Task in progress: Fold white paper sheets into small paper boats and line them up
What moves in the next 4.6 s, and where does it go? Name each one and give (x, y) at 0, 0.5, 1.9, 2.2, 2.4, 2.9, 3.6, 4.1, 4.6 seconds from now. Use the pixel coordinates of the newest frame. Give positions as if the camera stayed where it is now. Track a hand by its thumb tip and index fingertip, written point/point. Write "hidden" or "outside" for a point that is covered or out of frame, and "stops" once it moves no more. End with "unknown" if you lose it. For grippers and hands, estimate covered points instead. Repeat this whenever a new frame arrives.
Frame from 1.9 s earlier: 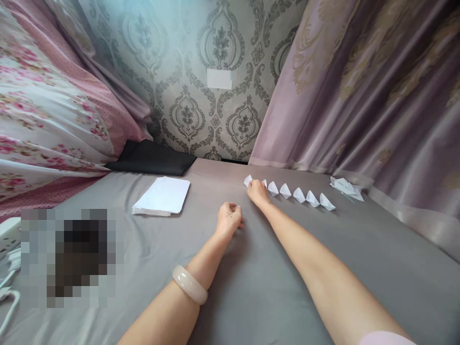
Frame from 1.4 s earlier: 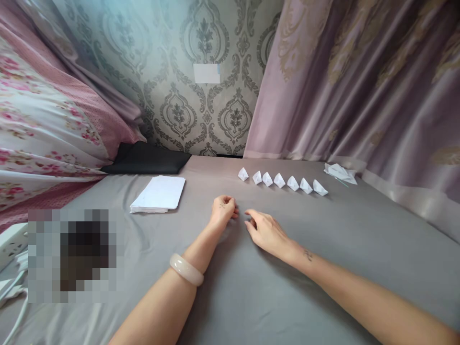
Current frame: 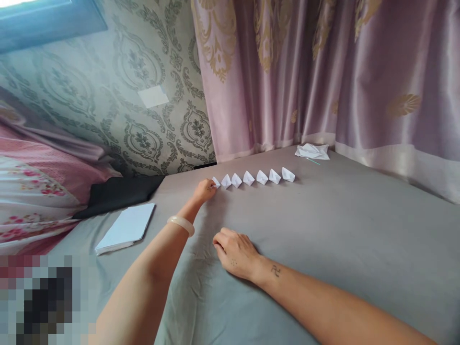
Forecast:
white paper sheet: (128, 226) (128, 226) hidden hidden (135, 221) (136, 221) (131, 222) (188, 225) (229, 232)
left hand: (214, 189)/(216, 188) (202, 192)/(201, 192) unknown
right hand: (219, 245)/(216, 249) (219, 245)/(215, 249) (219, 247)/(216, 250) (219, 247)/(216, 250) (218, 247)/(215, 250) (219, 247)/(215, 251) (220, 246)/(216, 250) (222, 239)/(209, 222) (243, 245)/(235, 247)

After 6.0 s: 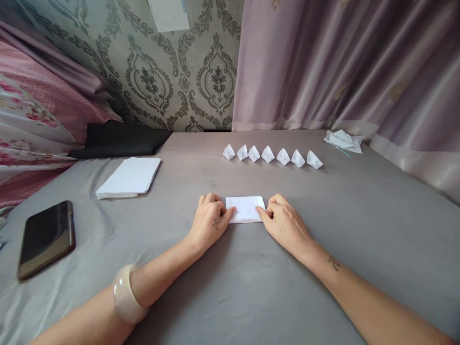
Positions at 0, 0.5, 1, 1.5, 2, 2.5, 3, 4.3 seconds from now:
left hand: (233, 208)/(225, 220) (231, 207)/(223, 220) (231, 207)/(223, 219) (232, 207)/(235, 209) (243, 240)/(234, 231) (240, 223)/(236, 223) (233, 215)/(239, 214) (244, 220)/(241, 226)
right hand: (259, 208)/(272, 222) (258, 207)/(270, 220) (259, 207)/(270, 219) (261, 208)/(254, 211) (252, 236)/(248, 220) (267, 219)/(269, 226) (269, 214)/(258, 204) (262, 220)/(264, 233)

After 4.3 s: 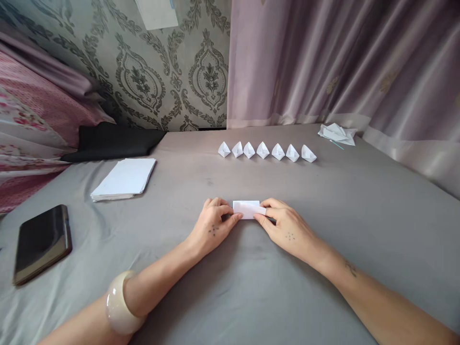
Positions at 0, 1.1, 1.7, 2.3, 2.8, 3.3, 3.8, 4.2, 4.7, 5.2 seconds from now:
white paper sheet: (247, 209) (246, 209) (246, 210) (246, 210) (245, 210) (245, 212) (242, 202) (233, 192) (230, 197) (230, 196)
left hand: (240, 215)/(237, 221) (236, 208)/(231, 220) (236, 209)/(229, 221) (234, 212)/(241, 216) (230, 239)/(237, 233) (224, 234)/(233, 235) (233, 211)/(232, 211) (227, 207)/(232, 206) (229, 212)/(227, 216) (228, 209)/(229, 212)
right hand: (258, 214)/(260, 227) (255, 206)/(268, 217) (255, 206)/(265, 217) (257, 206)/(252, 210) (239, 240)/(237, 215) (251, 230)/(255, 220) (253, 213)/(260, 208) (242, 203)/(237, 205) (246, 209)/(237, 207) (244, 207)/(243, 214)

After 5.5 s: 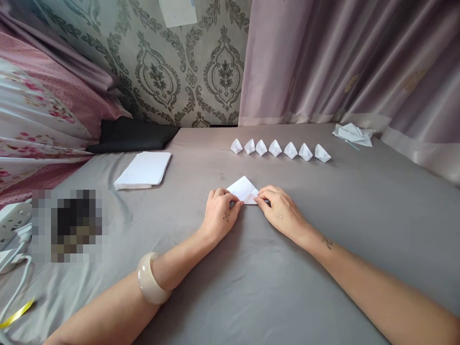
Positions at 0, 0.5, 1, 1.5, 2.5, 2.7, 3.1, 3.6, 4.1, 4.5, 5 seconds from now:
left hand: (240, 202)/(240, 204) (239, 201)/(239, 204) (239, 200)/(238, 204) (239, 200)/(237, 203) (234, 211)/(238, 211) (226, 201)/(232, 204) (228, 193)/(233, 180) (225, 215)/(233, 207) (234, 209)/(238, 212) (240, 208)/(241, 209) (237, 199)/(235, 207)
right hand: (257, 198)/(259, 206) (258, 197)/(261, 205) (258, 197)/(261, 205) (258, 198)/(261, 204) (243, 219)/(243, 204) (242, 218)/(247, 202) (241, 217)/(244, 202) (244, 217)/(237, 203) (245, 210)/(239, 207) (255, 208)/(241, 206) (262, 208)/(244, 209)

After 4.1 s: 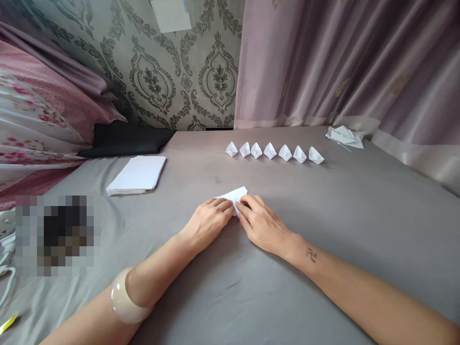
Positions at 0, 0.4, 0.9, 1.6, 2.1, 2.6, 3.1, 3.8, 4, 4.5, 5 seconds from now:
left hand: (229, 213)/(233, 215) (234, 212)/(236, 213) (232, 203)/(230, 211) (231, 202)/(227, 208) (230, 202)/(226, 207) (229, 200)/(224, 206) (223, 198)/(223, 199) (244, 227)/(231, 209) (232, 210)/(223, 215) (229, 204)/(221, 199) (226, 199)/(228, 193)
right hand: (239, 214)/(234, 210) (250, 212)/(236, 209) (256, 212)/(239, 212) (260, 210)/(236, 211) (257, 212)/(238, 212) (255, 211)/(237, 213) (252, 209)/(240, 216) (252, 209)/(234, 210) (252, 209)/(237, 214) (244, 203)/(235, 204) (243, 204)/(238, 198)

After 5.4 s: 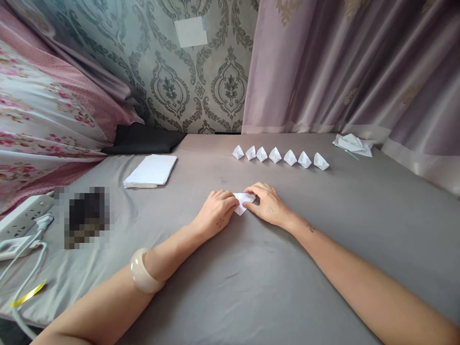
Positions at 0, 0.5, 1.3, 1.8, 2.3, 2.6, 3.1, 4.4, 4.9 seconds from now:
left hand: (235, 205)/(239, 206) (245, 228)/(243, 218) (241, 209)/(237, 192) (240, 208)/(240, 191) (236, 202)/(236, 192) (232, 198)/(233, 198) (231, 198)/(231, 202) (218, 207)/(223, 209) (229, 205)/(221, 214)
right hand: (245, 202)/(244, 195) (245, 202)/(244, 197) (246, 203)/(244, 192) (246, 204)/(242, 192) (246, 201)/(245, 196) (248, 198)/(245, 199) (249, 198)/(243, 202) (261, 203)/(252, 207) (238, 210)/(234, 200)

